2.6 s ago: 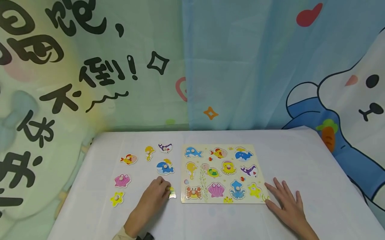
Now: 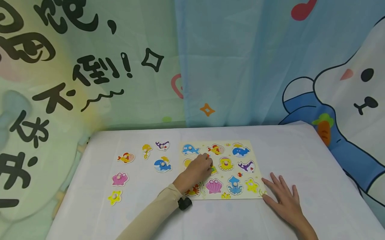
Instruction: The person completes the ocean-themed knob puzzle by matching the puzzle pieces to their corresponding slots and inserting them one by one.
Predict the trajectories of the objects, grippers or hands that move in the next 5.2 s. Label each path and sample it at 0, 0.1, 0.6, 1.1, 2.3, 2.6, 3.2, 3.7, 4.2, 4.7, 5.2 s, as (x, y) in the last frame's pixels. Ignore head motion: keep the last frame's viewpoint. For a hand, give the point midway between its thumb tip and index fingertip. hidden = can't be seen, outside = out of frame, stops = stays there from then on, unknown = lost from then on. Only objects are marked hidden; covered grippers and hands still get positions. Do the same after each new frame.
pink shell puzzle piece: (120, 179) (120, 179) (120, 179) (120, 179) (121, 179) (120, 179) (145, 178) (192, 188) (214, 186) stops
left hand: (219, 166) (219, 166) (219, 167) (202, 171) (134, 178) (132, 177) (155, 176) (200, 183) (221, 183) (222, 182) (224, 183)

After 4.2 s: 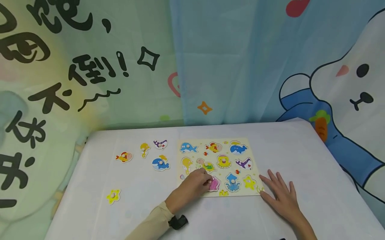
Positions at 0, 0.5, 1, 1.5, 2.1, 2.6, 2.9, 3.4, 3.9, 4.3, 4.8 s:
left hand: (219, 180) (220, 180) (222, 180) (232, 179) (241, 185) (227, 198) (211, 205) (195, 212) (192, 213) (189, 212) (186, 210)

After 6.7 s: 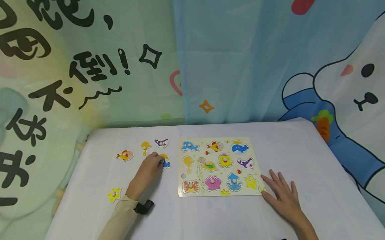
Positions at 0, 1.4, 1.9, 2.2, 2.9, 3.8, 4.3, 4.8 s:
blue spouting whale puzzle piece: (162, 161) (194, 160) (217, 158) (230, 152) (240, 148) stops
left hand: (172, 161) (201, 157) (224, 154) (236, 152) (247, 147) (248, 147) (248, 148) (248, 153)

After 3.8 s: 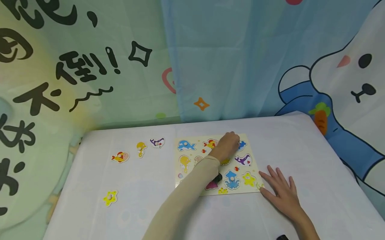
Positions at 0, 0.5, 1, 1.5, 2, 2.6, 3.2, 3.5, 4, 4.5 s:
red and yellow fish puzzle piece: (120, 157) (120, 157) (120, 157) (120, 157) (120, 157) (121, 157) (120, 157) (120, 158) (123, 156) (131, 153)
left hand: (245, 143) (246, 145) (246, 150) (225, 145) (159, 140) (133, 154) (132, 155) (131, 155) (134, 154) (141, 152)

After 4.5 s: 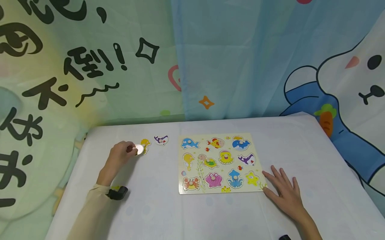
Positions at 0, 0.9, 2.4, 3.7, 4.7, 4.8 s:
red and yellow fish puzzle piece: (135, 149) (185, 143) (217, 143) stops
left hand: (145, 149) (193, 142) (225, 143) (226, 144) (222, 163) (218, 168)

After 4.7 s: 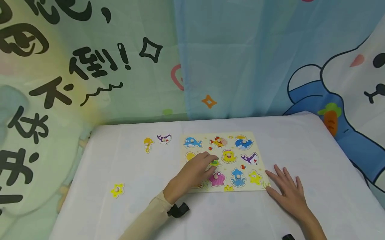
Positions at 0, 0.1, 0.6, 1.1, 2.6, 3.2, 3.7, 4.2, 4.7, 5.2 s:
yellow starfish puzzle piece: (117, 190) (117, 190) (117, 190) (117, 190) (131, 186) (186, 182) (239, 185) (256, 179) stops
left hand: (224, 162) (221, 167) (224, 192) (210, 206) (143, 183) (196, 180) (245, 180) (261, 175) (261, 176) (266, 176)

